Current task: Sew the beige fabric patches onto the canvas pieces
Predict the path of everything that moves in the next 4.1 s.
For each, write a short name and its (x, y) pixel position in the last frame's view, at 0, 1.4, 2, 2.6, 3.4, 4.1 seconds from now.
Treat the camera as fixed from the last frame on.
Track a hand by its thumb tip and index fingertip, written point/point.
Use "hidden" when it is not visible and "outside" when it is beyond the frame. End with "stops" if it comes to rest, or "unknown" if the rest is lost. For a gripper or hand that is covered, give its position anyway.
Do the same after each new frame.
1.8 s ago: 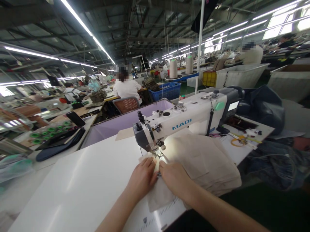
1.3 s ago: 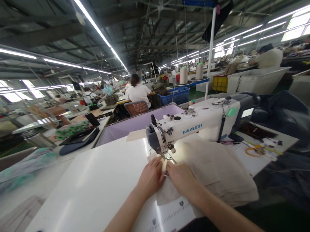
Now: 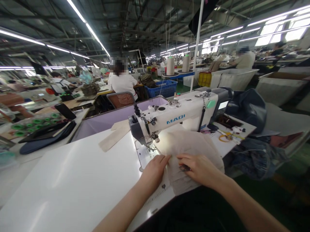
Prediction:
beige fabric piece: (185, 162) (141, 194) (133, 179) (133, 180) (135, 178) (133, 184)
metal thread snips: (185, 168) (170, 202) (164, 173) (154, 175) stops
right hand: (185, 168)/(178, 167) (173, 203)/(166, 203) (155, 173)/(157, 164) (154, 178)/(149, 177) (157, 177)/(150, 178) (154, 176)/(152, 178)

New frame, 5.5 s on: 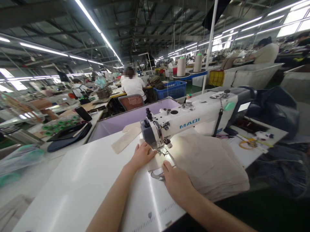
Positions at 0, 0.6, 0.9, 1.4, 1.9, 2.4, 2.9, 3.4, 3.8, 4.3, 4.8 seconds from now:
beige fabric piece: (152, 161) (152, 159) (153, 158) (151, 153) (147, 147) (142, 152) (140, 174) (141, 173) (140, 165) (137, 159) (137, 160)
metal thread snips: (162, 177) (161, 174) (161, 173) (162, 175) (162, 178) (162, 180) (167, 180) (166, 179) (163, 170) (164, 175) (163, 185)
left hand: (155, 151)/(154, 150) (154, 150)/(155, 148) (155, 151)/(155, 152) (159, 167)/(165, 166) (158, 160)/(162, 156) (159, 167)/(161, 161) (163, 181)/(172, 172) (164, 180)/(171, 170) (161, 170)/(165, 164) (159, 161)/(162, 156) (158, 162)/(161, 155)
right hand: (166, 174)/(163, 170) (165, 171)/(163, 169) (166, 170)/(163, 168) (168, 172)/(162, 166) (168, 175)/(162, 168) (167, 175)/(162, 170) (174, 176)/(168, 174) (172, 177)/(167, 174) (169, 167)/(165, 168) (170, 171)/(165, 172) (170, 181)/(162, 173)

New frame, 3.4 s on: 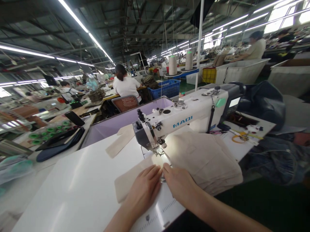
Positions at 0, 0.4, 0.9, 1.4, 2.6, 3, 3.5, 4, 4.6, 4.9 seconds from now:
beige fabric piece: (137, 177) (135, 168) (133, 162) (132, 163) (151, 185) (138, 188) (136, 176) (137, 175) (139, 175) (137, 170)
metal thread snips: (163, 180) (160, 171) (161, 176) (161, 186) (168, 186) (169, 190) (163, 173) (163, 174) (166, 178) (164, 173)
left hand: (160, 182)/(167, 170) (157, 171)/(161, 165) (155, 162)/(158, 156) (154, 163)/(157, 155) (133, 177)/(130, 181) (160, 179)/(166, 170) (157, 167)/(161, 158) (157, 166)/(161, 157) (160, 179)/(165, 168) (159, 173)/(163, 167)
right hand: (169, 178)/(164, 174) (165, 167)/(162, 169) (167, 172)/(162, 172) (167, 181)/(159, 174) (173, 183)/(163, 181) (171, 181)/(164, 181) (167, 168)/(162, 170) (167, 168)/(163, 170) (171, 174)/(165, 175) (169, 169)/(165, 172)

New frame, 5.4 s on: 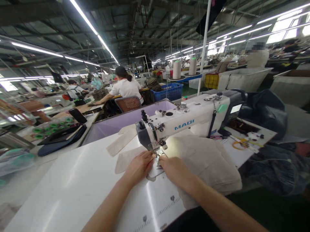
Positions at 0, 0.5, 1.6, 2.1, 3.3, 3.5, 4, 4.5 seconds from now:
beige fabric piece: (134, 159) (131, 173) (158, 188) (158, 179) (136, 150) stops
beige fabric piece: (203, 161) (203, 161) (203, 161) (203, 161) (166, 180) (154, 181) (144, 181) (143, 183)
metal thread snips: (160, 168) (162, 177) (160, 171) (171, 169) (179, 209) (182, 215) (172, 178) (165, 179)
left hand: (154, 161)/(157, 159) (153, 167)/(156, 163) (155, 171)/(161, 166) (154, 165)/(158, 160) (147, 205)/(161, 196) (134, 211)/(144, 202) (125, 183)/(118, 201) (124, 185)/(123, 194)
right hand: (164, 165)/(162, 168) (167, 174)/(162, 174) (166, 168)/(163, 170) (176, 171)/(172, 170) (172, 230)/(167, 208) (180, 226)/(170, 208) (164, 178)/(167, 167) (165, 183)/(159, 183)

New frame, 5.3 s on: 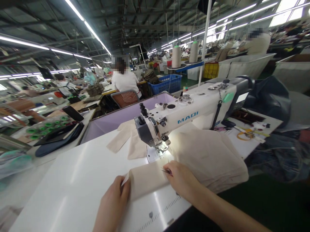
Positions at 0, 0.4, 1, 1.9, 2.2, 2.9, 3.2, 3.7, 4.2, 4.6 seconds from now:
beige fabric piece: (149, 178) (147, 181) (147, 181) (151, 158) (151, 158) (150, 156) (147, 152) (146, 149) (145, 145) (138, 175)
metal thread snips: (168, 171) (168, 174) (168, 176) (163, 174) (163, 174) (161, 171) (163, 174) (162, 169) (162, 174) (167, 175)
left hand: (127, 180)/(127, 186) (124, 182)/(121, 192) (123, 184)/(126, 183) (152, 150)/(151, 145) (152, 150)/(152, 145) (151, 148)/(151, 144) (158, 167)/(164, 165) (155, 164)/(161, 159) (154, 159)/(159, 152) (163, 177)/(166, 168)
right hand: (168, 173)/(164, 177) (170, 174)/(166, 177) (172, 173)/(167, 176) (168, 171)/(164, 169) (168, 171)/(164, 169) (164, 167)/(163, 167) (169, 172)/(163, 168) (167, 164)/(162, 162) (167, 171)/(163, 168) (171, 172)/(165, 168)

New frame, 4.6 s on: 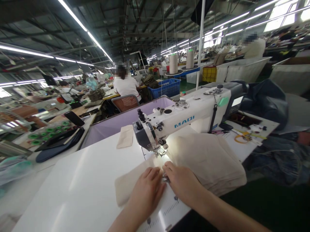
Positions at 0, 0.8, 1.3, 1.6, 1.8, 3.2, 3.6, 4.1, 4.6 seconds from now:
beige fabric piece: (137, 179) (136, 168) (137, 149) (137, 148) (138, 148) (135, 180) (135, 178) (138, 176) (135, 167)
metal thread snips: (166, 179) (166, 181) (165, 183) (165, 183) (164, 183) (165, 182) (165, 181) (166, 181) (161, 171)
left hand: (162, 181)/(165, 172) (159, 179)/(159, 165) (151, 162)/(152, 153) (152, 161)/(152, 153) (153, 161)/(153, 154) (157, 171)/(160, 163) (157, 170)/(161, 162) (160, 180)/(164, 172) (156, 166)/(160, 164)
right hand: (170, 176)/(164, 172) (171, 178)/(166, 176) (168, 178)/(166, 179) (168, 177)/(166, 179) (169, 178)/(166, 179) (169, 180)/(164, 175) (169, 178)/(165, 175) (171, 179)/(166, 177) (166, 167)/(163, 168)

